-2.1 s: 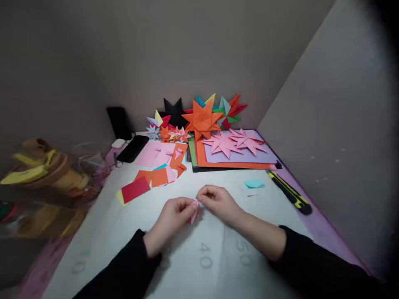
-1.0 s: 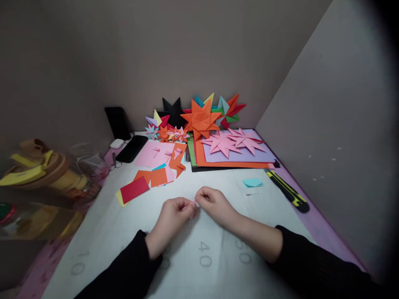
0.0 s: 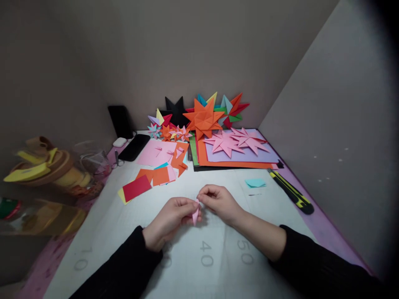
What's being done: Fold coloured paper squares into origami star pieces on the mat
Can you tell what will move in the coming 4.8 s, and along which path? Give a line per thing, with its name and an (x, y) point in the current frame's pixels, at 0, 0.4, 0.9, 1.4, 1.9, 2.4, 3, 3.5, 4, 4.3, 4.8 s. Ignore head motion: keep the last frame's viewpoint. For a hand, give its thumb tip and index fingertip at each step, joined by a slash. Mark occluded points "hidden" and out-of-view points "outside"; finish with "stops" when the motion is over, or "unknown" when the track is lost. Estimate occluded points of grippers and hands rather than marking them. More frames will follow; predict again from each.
small folded pink paper: (196, 212) (196, 209) (194, 209) (195, 209) (193, 207) (195, 205) (202, 207) (196, 188) (196, 193) (194, 191) (194, 203)
left hand: (199, 204)/(200, 215) (202, 205)/(201, 218) (199, 204)/(197, 217) (200, 206)/(198, 218) (198, 203)/(196, 217) (195, 202)/(196, 206) (194, 206)/(195, 209) (190, 195)/(189, 197) (201, 205)/(197, 208) (197, 203)/(194, 205) (190, 201)/(192, 201)
right hand: (199, 197)/(200, 200) (199, 197)/(200, 200) (198, 198)/(198, 201) (198, 199)/(202, 204) (199, 198)/(201, 203) (196, 200)/(199, 202) (200, 198)/(198, 197) (203, 189)/(203, 182) (199, 195)/(200, 186) (197, 199)/(199, 191) (202, 200)/(195, 202)

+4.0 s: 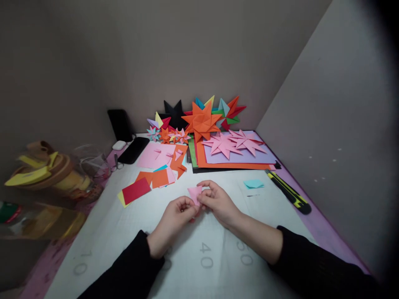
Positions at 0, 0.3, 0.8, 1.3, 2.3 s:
small folded pink paper: (195, 194) (194, 193) (194, 205) stops
left hand: (200, 207)/(196, 210) (197, 205)/(193, 207) (190, 203)/(192, 203) stops
right hand: (198, 197)/(199, 188) (196, 201)/(199, 193) (202, 202)/(195, 204) (202, 210)/(191, 209) (209, 216)/(198, 218)

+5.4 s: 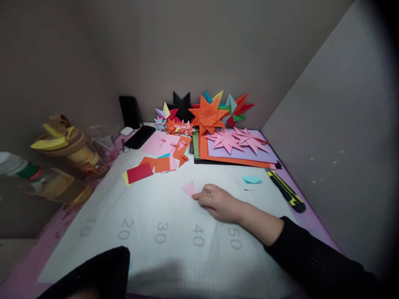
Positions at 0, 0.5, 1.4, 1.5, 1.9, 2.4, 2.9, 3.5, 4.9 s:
small folded pink paper: (189, 189) (191, 189) (195, 184) (192, 187) (198, 192) (197, 193) (196, 188) (194, 188) (191, 190)
right hand: (206, 204)/(203, 209) (206, 201)/(196, 202) (203, 188)/(203, 193) (203, 190)/(202, 194) (204, 194)/(203, 191) (204, 195)/(206, 195) (206, 192)/(205, 192) (204, 192)/(201, 192) (200, 193)/(200, 197)

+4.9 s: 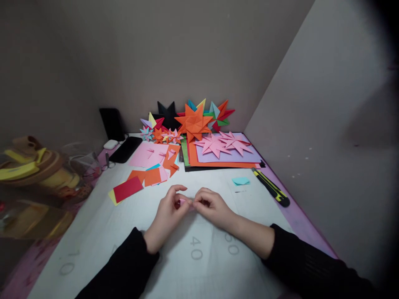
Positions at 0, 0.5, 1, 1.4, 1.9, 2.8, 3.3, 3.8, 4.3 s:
small folded pink paper: (186, 202) (188, 197) (197, 195) (200, 200) (201, 204) (197, 200) stops
left hand: (190, 201)/(186, 190) (192, 200)/(191, 198) (192, 202)/(190, 193) (190, 202)/(191, 201) (195, 207)/(192, 207) (193, 203)/(188, 202) (190, 204)/(189, 201) (193, 204)/(193, 202) (192, 202)/(192, 206)

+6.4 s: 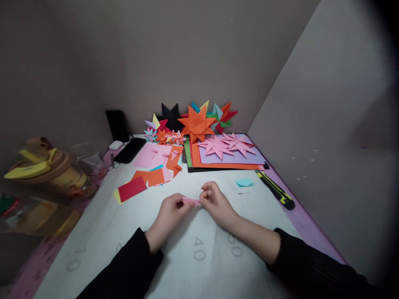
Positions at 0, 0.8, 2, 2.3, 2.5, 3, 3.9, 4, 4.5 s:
small folded pink paper: (191, 202) (196, 206) (197, 197) (198, 197) (198, 197) (196, 199) (202, 191) (201, 194) (196, 208)
left hand: (193, 202)/(191, 208) (190, 197)/(189, 202) (192, 205)/(193, 202) (192, 204)/(192, 205) (192, 203)/(189, 206) (196, 203)/(187, 195) (188, 201)/(186, 196) (191, 202)/(189, 193) (196, 207)/(197, 213)
right hand: (201, 199)/(204, 191) (202, 197)/(208, 192) (201, 201)/(201, 200) (202, 200)/(204, 200) (203, 199)/(206, 200) (201, 197)/(206, 197) (207, 191)/(214, 187) (205, 193)/(211, 188) (200, 203)/(203, 197)

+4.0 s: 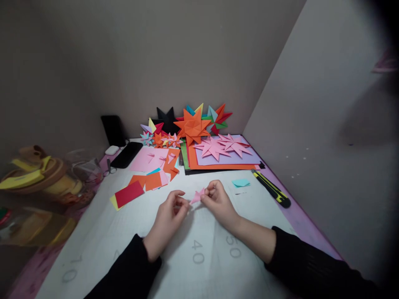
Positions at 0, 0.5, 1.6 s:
small folded pink paper: (198, 197) (193, 210) (187, 202)
left hand: (188, 205)/(186, 196) (194, 210)/(195, 216) (187, 203)/(185, 211)
right hand: (203, 195)/(208, 190) (197, 206)/(200, 199) (189, 205)/(192, 197)

